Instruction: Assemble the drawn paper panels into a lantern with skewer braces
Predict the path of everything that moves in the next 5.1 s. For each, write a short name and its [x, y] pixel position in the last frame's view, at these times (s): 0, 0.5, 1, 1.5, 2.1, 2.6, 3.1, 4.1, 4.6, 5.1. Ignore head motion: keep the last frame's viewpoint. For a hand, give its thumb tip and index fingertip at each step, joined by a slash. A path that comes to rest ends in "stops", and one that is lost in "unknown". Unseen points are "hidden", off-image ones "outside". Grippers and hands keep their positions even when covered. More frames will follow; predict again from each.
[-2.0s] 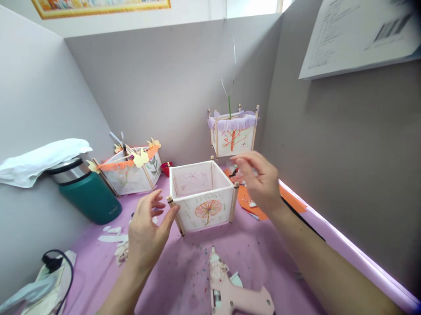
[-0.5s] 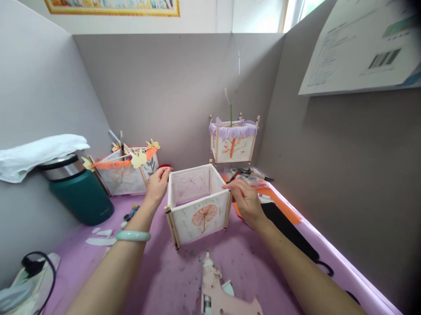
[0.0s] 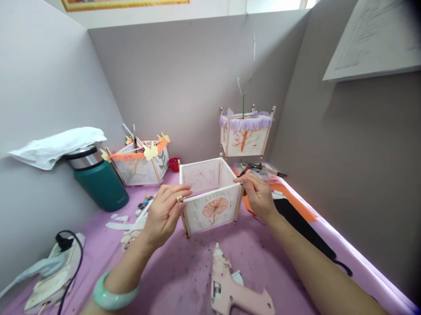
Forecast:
left hand: [182, 203]/[192, 195] [184, 197]/[189, 198] [185, 197]/[187, 200] [187, 206]/[188, 190] [180, 202]/[186, 197] [176, 206]/[172, 196] [189, 233]/[190, 234] [191, 231]/[190, 235] [190, 232]/[189, 239] [219, 221]/[226, 219]
right hand: [244, 180]/[234, 183] [245, 180]/[235, 184] [245, 180]/[236, 187] [242, 183]/[236, 181] [191, 206]/[194, 206] [191, 218]/[189, 214] [191, 213]/[194, 220] unknown

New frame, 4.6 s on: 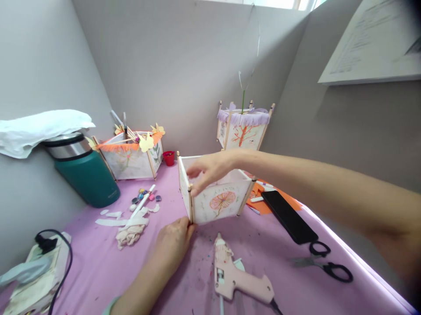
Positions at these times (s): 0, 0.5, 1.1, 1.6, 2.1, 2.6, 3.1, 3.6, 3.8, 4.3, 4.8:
left hand: [192, 225]/[190, 231] [231, 211]/[237, 209] [246, 181]/[246, 185] [247, 180]/[246, 185] [245, 181]/[246, 187] [244, 183]/[245, 188] [247, 185]/[250, 180] [248, 182]/[248, 183] [247, 182]/[248, 184] [246, 183]/[247, 180] [188, 180]/[195, 176]

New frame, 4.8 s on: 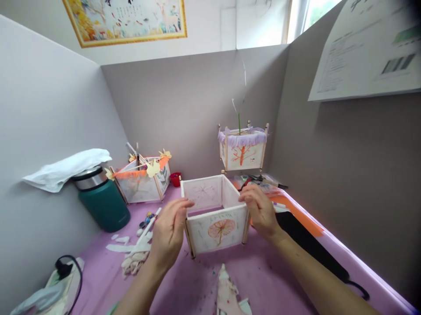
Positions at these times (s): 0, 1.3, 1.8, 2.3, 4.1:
white paper lantern frame with flower drawings: [214, 214] [213, 213] [205, 214] [202, 210] [208, 200]
left hand: [182, 208]/[190, 202] [188, 184]/[188, 180] [176, 194]/[177, 189] [171, 212]/[174, 208] [183, 231]/[186, 234]
right hand: [248, 196]/[243, 201] [245, 194]/[235, 192] [242, 186]/[237, 183] [203, 247]/[213, 244] unknown

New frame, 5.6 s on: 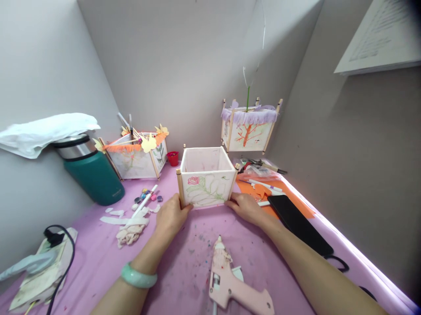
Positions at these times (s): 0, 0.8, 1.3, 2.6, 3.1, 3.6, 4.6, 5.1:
left hand: [188, 206]/[182, 204] [199, 212]/[193, 222] [183, 188]/[187, 185] [181, 200]/[180, 203] [177, 202]/[177, 205] [177, 206]/[175, 209] [179, 213]/[176, 218] [184, 218]/[183, 229]
right hand: [227, 202]/[227, 203] [238, 188]/[234, 180] unknown

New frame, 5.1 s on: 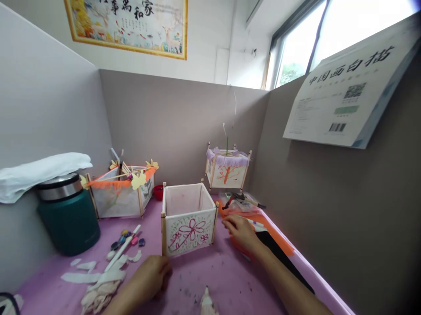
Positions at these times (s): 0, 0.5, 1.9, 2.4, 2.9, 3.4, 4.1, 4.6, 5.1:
left hand: [169, 267]/[167, 282] [176, 263]/[170, 285] [162, 257]/[161, 259] [183, 267]/[180, 270] [181, 263]/[180, 268] [180, 262]/[178, 268] [155, 230]/[157, 231] [168, 184]/[167, 186] unknown
right hand: [225, 222]/[224, 227] [227, 182]/[228, 184] [215, 241]/[211, 240] [218, 229]/[216, 224] [218, 230]/[215, 228] [218, 229]/[215, 229] [214, 236]/[212, 231] [213, 236]/[211, 237] [212, 234]/[212, 239]

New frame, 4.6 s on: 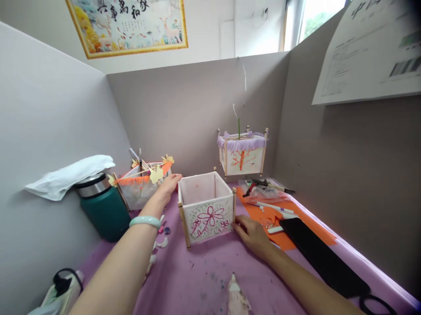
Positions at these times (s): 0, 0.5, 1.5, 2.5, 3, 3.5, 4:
white paper lantern frame with flower drawings: [206, 208] [205, 208] [205, 207] [207, 207] [204, 206] [195, 210] [193, 208]
right hand: [234, 223]/[233, 225] [234, 222]/[234, 227] [233, 223]/[233, 227] [233, 227]/[238, 233] [231, 230]/[233, 233] [232, 228]/[224, 228] [224, 211]/[217, 199]

